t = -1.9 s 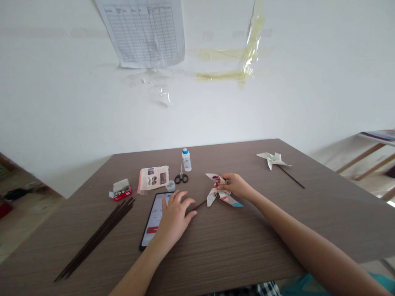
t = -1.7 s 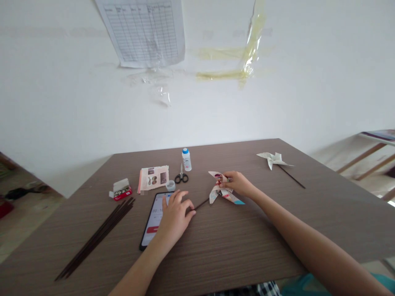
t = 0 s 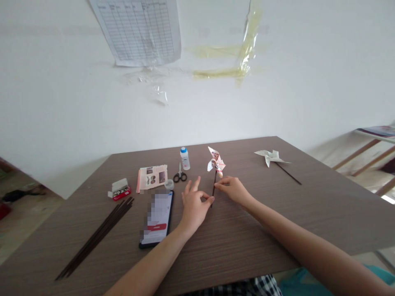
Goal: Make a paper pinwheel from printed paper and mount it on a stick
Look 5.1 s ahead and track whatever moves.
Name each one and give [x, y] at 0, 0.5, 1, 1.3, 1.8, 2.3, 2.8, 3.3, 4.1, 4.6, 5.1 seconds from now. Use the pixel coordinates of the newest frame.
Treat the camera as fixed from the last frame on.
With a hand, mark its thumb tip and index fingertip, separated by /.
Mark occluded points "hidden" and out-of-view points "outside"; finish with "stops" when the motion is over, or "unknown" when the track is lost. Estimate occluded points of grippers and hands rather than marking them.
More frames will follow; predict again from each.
pink printed paper pinwheel on a stick: [217, 164] [221, 162] [240, 161] [242, 160] [246, 160] [250, 158] [255, 158] [256, 158] stops
left hand: [209, 198]/[211, 203] [210, 211]/[214, 204] [209, 215]/[214, 203] stops

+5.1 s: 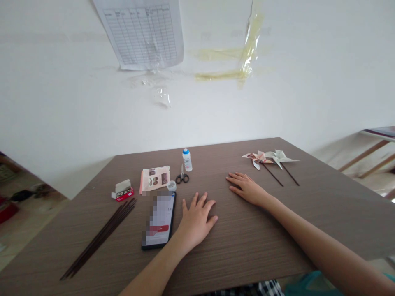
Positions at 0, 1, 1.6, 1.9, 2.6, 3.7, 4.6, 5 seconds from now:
printed paper square with pictures: [156, 178] hidden [155, 177] [155, 176] [157, 172] [197, 180] [202, 191] [206, 197]

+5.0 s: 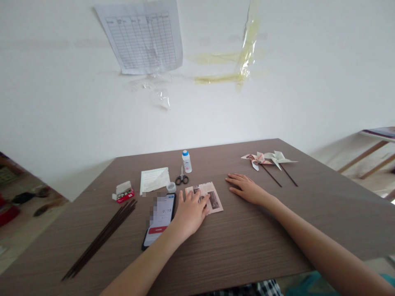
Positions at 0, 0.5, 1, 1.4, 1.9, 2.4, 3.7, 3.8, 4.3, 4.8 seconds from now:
printed paper square with pictures: [204, 198] [212, 203] [213, 204] [212, 203] [210, 199] [210, 199] [210, 200] [210, 200] [210, 197] [208, 194]
left hand: [205, 208]/[209, 196] [212, 213]/[213, 199] [213, 212]/[210, 196] [211, 212]/[200, 192] [200, 204]/[205, 193] [199, 204]/[204, 196] [203, 215]/[205, 199] [203, 215]/[204, 199] [203, 205]/[206, 202] [201, 201]/[202, 201]
right hand: [228, 189]/[223, 181] [223, 192]/[215, 181] [217, 204]/[208, 192] [217, 204]/[215, 186] [220, 196]/[216, 191] [219, 202]/[209, 195] [219, 212]/[212, 200] [219, 215]/[212, 201] [221, 214]/[214, 204] [220, 196]/[219, 200]

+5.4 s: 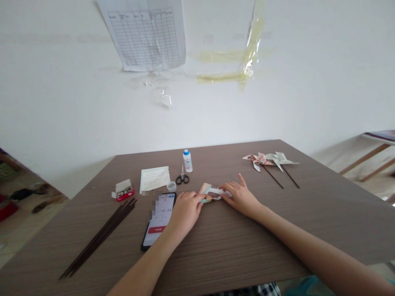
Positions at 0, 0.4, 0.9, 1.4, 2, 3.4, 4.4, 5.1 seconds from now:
left hand: [199, 202]/[207, 197] [200, 203]/[205, 200] [198, 201]/[204, 197] [197, 200]/[203, 195] [196, 199]/[203, 194] [196, 200]/[202, 193] [196, 200]/[203, 194] [202, 193]/[203, 196]

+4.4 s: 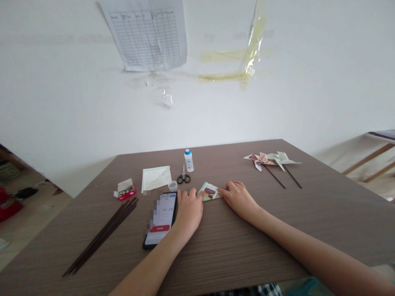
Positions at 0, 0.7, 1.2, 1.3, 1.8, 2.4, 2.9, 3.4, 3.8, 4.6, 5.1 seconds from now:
left hand: [197, 200]/[204, 194] [203, 192]/[204, 196] [207, 197]/[204, 196] [207, 197]/[203, 196] [204, 198]/[203, 193] [191, 203]/[203, 195] [185, 206]/[203, 195] [201, 202]/[202, 193] stops
right hand: [224, 193]/[216, 192] [219, 193]/[218, 193] [214, 196]/[217, 192] [213, 197]/[217, 191] [214, 197]/[217, 189] [213, 197]/[217, 190] [213, 197]/[215, 189] [211, 198]/[208, 190] [211, 199]/[207, 189] [229, 197]/[213, 185] [233, 197]/[217, 191]

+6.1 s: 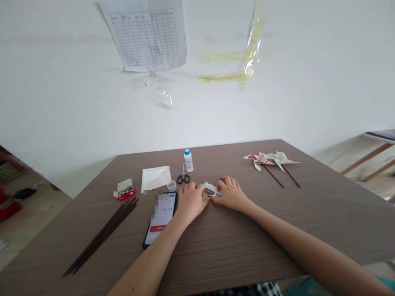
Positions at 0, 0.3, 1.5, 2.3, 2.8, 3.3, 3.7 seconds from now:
left hand: [206, 198]/[204, 192] [206, 199]/[203, 192] [192, 205]/[202, 194] [186, 207]/[202, 195] [187, 207]/[202, 194] [198, 200]/[202, 196] [204, 198]/[204, 192]
right hand: [212, 199]/[215, 192] [213, 199]/[215, 192] [229, 198]/[215, 192] [231, 197]/[217, 193] [231, 197]/[217, 193] [216, 198]/[215, 193] [211, 198]/[214, 192]

